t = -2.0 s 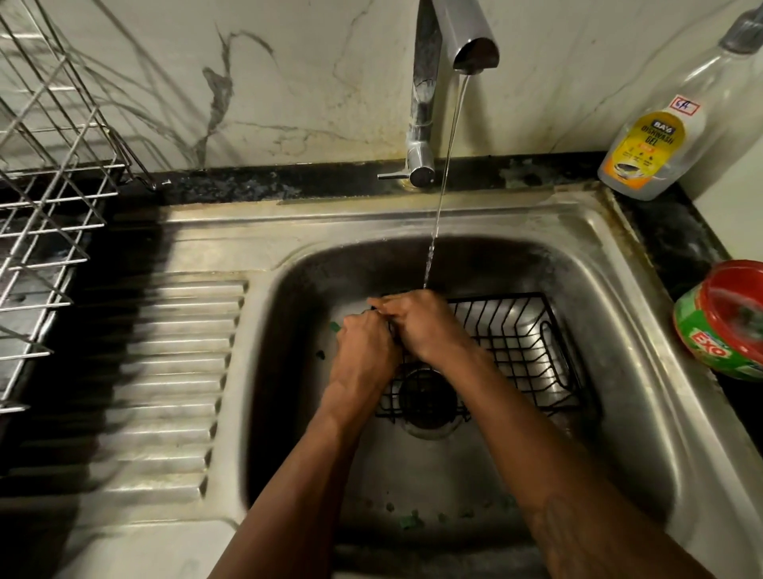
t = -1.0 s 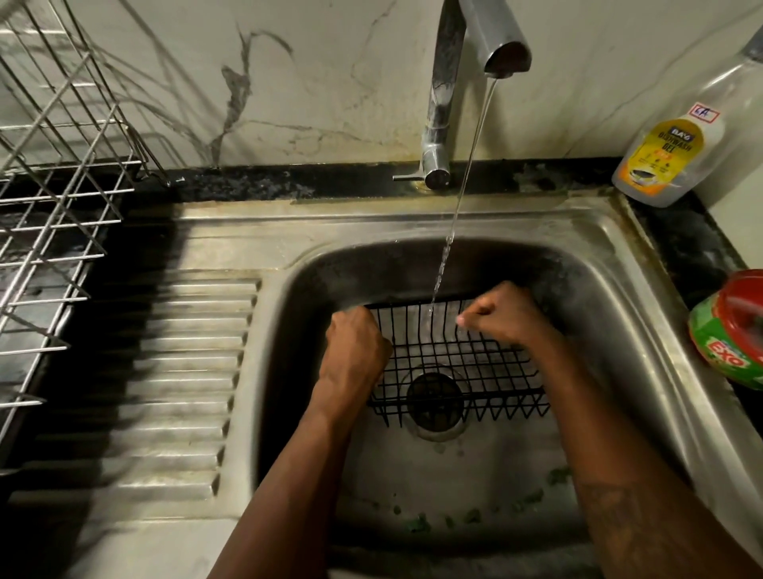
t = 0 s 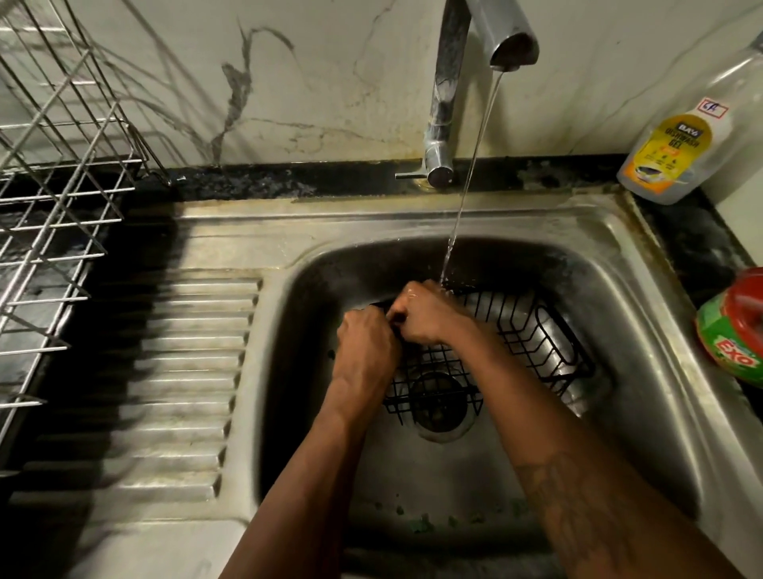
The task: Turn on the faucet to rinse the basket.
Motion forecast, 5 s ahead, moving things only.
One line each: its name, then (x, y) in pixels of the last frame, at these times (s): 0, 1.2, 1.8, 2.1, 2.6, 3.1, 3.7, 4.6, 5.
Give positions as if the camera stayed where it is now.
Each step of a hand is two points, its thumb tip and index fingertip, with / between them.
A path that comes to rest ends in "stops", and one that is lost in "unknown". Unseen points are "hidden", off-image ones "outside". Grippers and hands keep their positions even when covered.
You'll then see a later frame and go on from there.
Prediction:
black wire basket: (479, 352) (466, 357) (442, 352) (434, 356) (441, 357) (444, 394) (449, 400) (460, 397) (462, 397)
left hand: (375, 330)/(385, 343) (368, 335)/(375, 351) (346, 336)/(355, 345) (342, 335)/(346, 333) (396, 318)/(391, 311) (409, 332)/(386, 351) (398, 342)/(391, 345) (396, 335)/(398, 341) (412, 333)/(411, 334)
right hand: (396, 330)/(386, 330) (405, 333)/(411, 325) (457, 328)/(450, 324) (436, 317)/(437, 307) (456, 326)/(425, 312) (458, 286)/(451, 270) (476, 304)/(452, 289) (450, 303)/(417, 282) (417, 314)/(390, 287)

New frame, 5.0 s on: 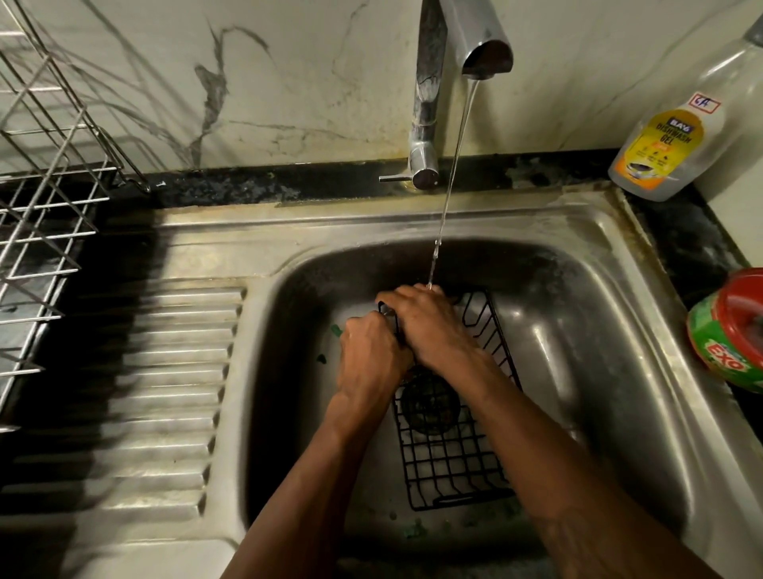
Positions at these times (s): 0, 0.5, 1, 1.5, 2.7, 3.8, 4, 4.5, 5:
black wire basket: (453, 401) (452, 407) (442, 397) (459, 393) (455, 402) (465, 416) (463, 366) (474, 364) (455, 363)
left hand: (401, 338)/(401, 340) (402, 335)/(398, 343) (381, 341)/(377, 350) (397, 338)/(392, 349) (393, 344)/(388, 351) (383, 333)/(385, 329) (371, 338)/(375, 333) (396, 338)/(386, 326) (360, 330)/(346, 318)
right hand: (408, 317)/(379, 290) (400, 315)/(379, 291) (428, 319)/(415, 297) (398, 327)/(391, 299) (433, 328)/(433, 327) (408, 308)/(391, 284) (430, 301)/(410, 282) (401, 319)/(374, 295) (364, 320)/(345, 301)

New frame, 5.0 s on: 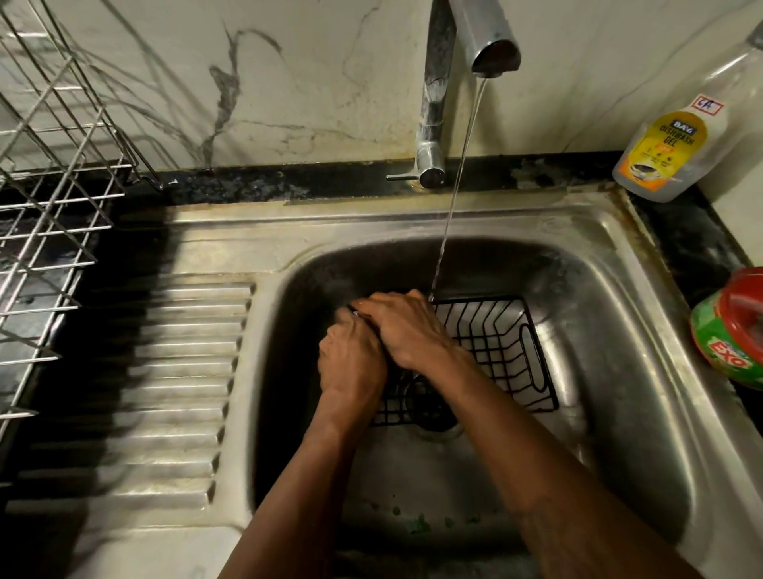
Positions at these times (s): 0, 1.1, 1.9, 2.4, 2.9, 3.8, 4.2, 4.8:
black wire basket: (459, 361) (457, 360) (446, 360) (453, 360) (450, 358) (480, 356) (439, 357) (444, 355)
left hand: (366, 326)/(352, 315) (376, 344)/(374, 330) (350, 334)/(346, 312) (371, 341)/(369, 325) (371, 341)/(373, 325) (385, 337)/(381, 345) (353, 345)/(359, 357) (353, 353)/(361, 355)
right hand: (369, 316)/(351, 298) (458, 307)/(434, 290) (498, 316)/(464, 292) (444, 316)/(423, 285) (459, 300)/(455, 288) (392, 342)/(392, 344) (448, 323)/(437, 323) (462, 308)/(453, 302)

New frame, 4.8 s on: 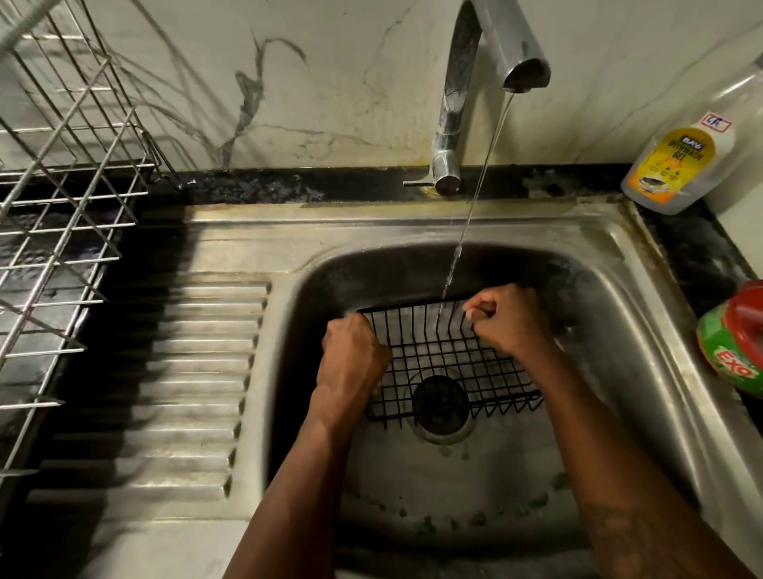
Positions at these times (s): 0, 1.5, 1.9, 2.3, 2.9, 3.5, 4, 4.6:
black wire basket: (453, 359) (461, 408) (456, 407) (461, 407) (465, 401) (465, 404) (471, 407) (469, 390)
left hand: (363, 354)/(371, 357) (411, 338)/(403, 340) (415, 336)/(411, 324) (408, 334)/(403, 335) (411, 335)/(410, 345) (412, 337)/(411, 345) (416, 340)/(406, 346) (409, 337)/(397, 335)
right hand: (471, 314)/(462, 308) (419, 323)/(402, 291) (402, 337)/(386, 302) (425, 317)/(411, 299) (409, 323)/(414, 325) (432, 329)/(438, 327) (421, 333)/(423, 333) (408, 339)/(412, 334)

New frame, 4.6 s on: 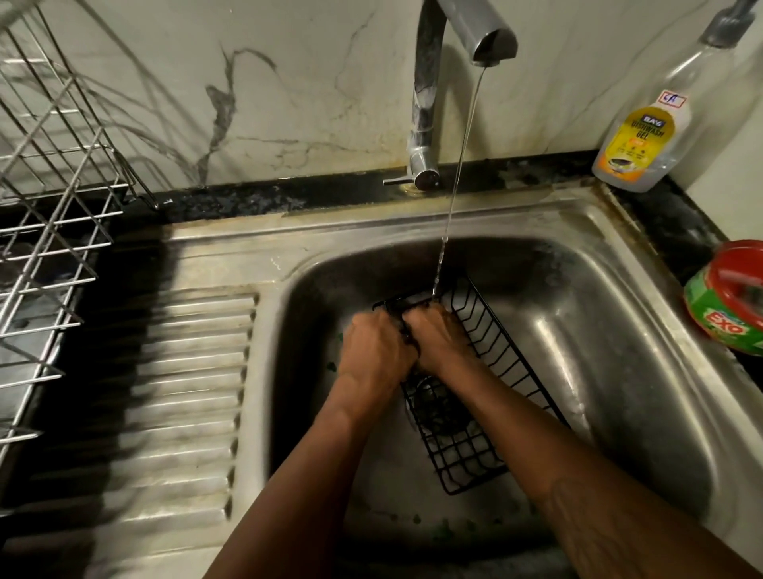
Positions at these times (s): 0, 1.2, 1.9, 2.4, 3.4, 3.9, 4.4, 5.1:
black wire basket: (470, 384) (476, 337) (484, 331) (451, 328) (431, 328) (443, 332) (468, 331) (464, 338)
left hand: (404, 336)/(392, 335) (376, 294)/(377, 307) (373, 293)/(384, 306) (350, 284)/(352, 301) (338, 274)/(351, 297) (347, 287)/(354, 302) (362, 288)/(366, 301) (363, 302)/(367, 324)
right hand: (403, 341)/(406, 336) (424, 307)/(418, 304) (408, 337)/(389, 327) (399, 343)/(394, 347) (442, 333)/(427, 345) (411, 333)/(401, 343) (399, 334)/(384, 340) (403, 343)/(404, 352)

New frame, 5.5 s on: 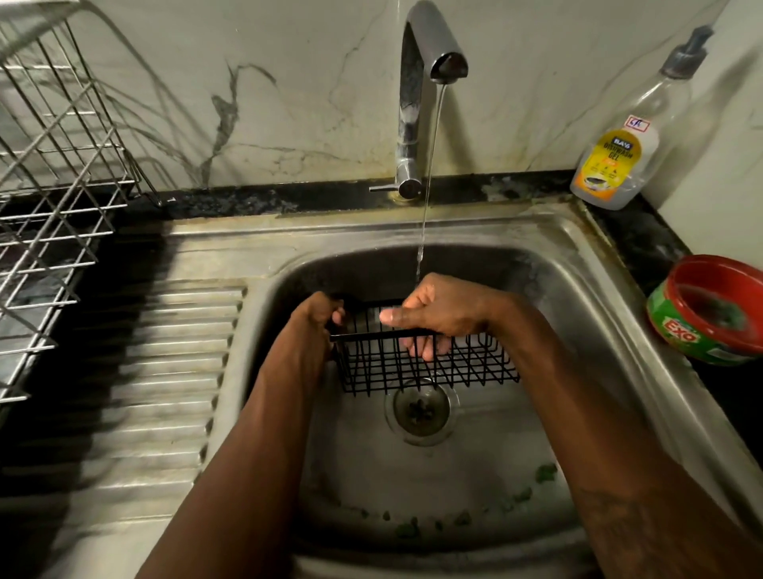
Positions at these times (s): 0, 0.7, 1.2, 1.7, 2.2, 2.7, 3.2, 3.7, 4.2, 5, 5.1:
black wire basket: (427, 349) (451, 331) (440, 326) (436, 321) (435, 321) (438, 321) (438, 317) (429, 314) (413, 292) (437, 266) (433, 276)
left hand: (337, 308)/(341, 309) (359, 262)/(381, 293) (340, 272)/(358, 292) (332, 271)/(345, 289) (336, 271)/(344, 291) (338, 272)/(350, 293) (334, 275)/(344, 296) (332, 282)/(336, 296) (384, 219)/(400, 272) (377, 206)/(396, 235) (384, 213)/(403, 238)
right hand: (382, 316)/(404, 342) (405, 262)/(426, 292) (436, 248)/(460, 287) (418, 249)/(447, 290) (414, 260)/(447, 294) (416, 253)/(444, 298) (399, 256)/(437, 295) (416, 250)/(447, 290) (398, 218)/(412, 242) (389, 213)/(401, 235) (414, 202)/(438, 239)

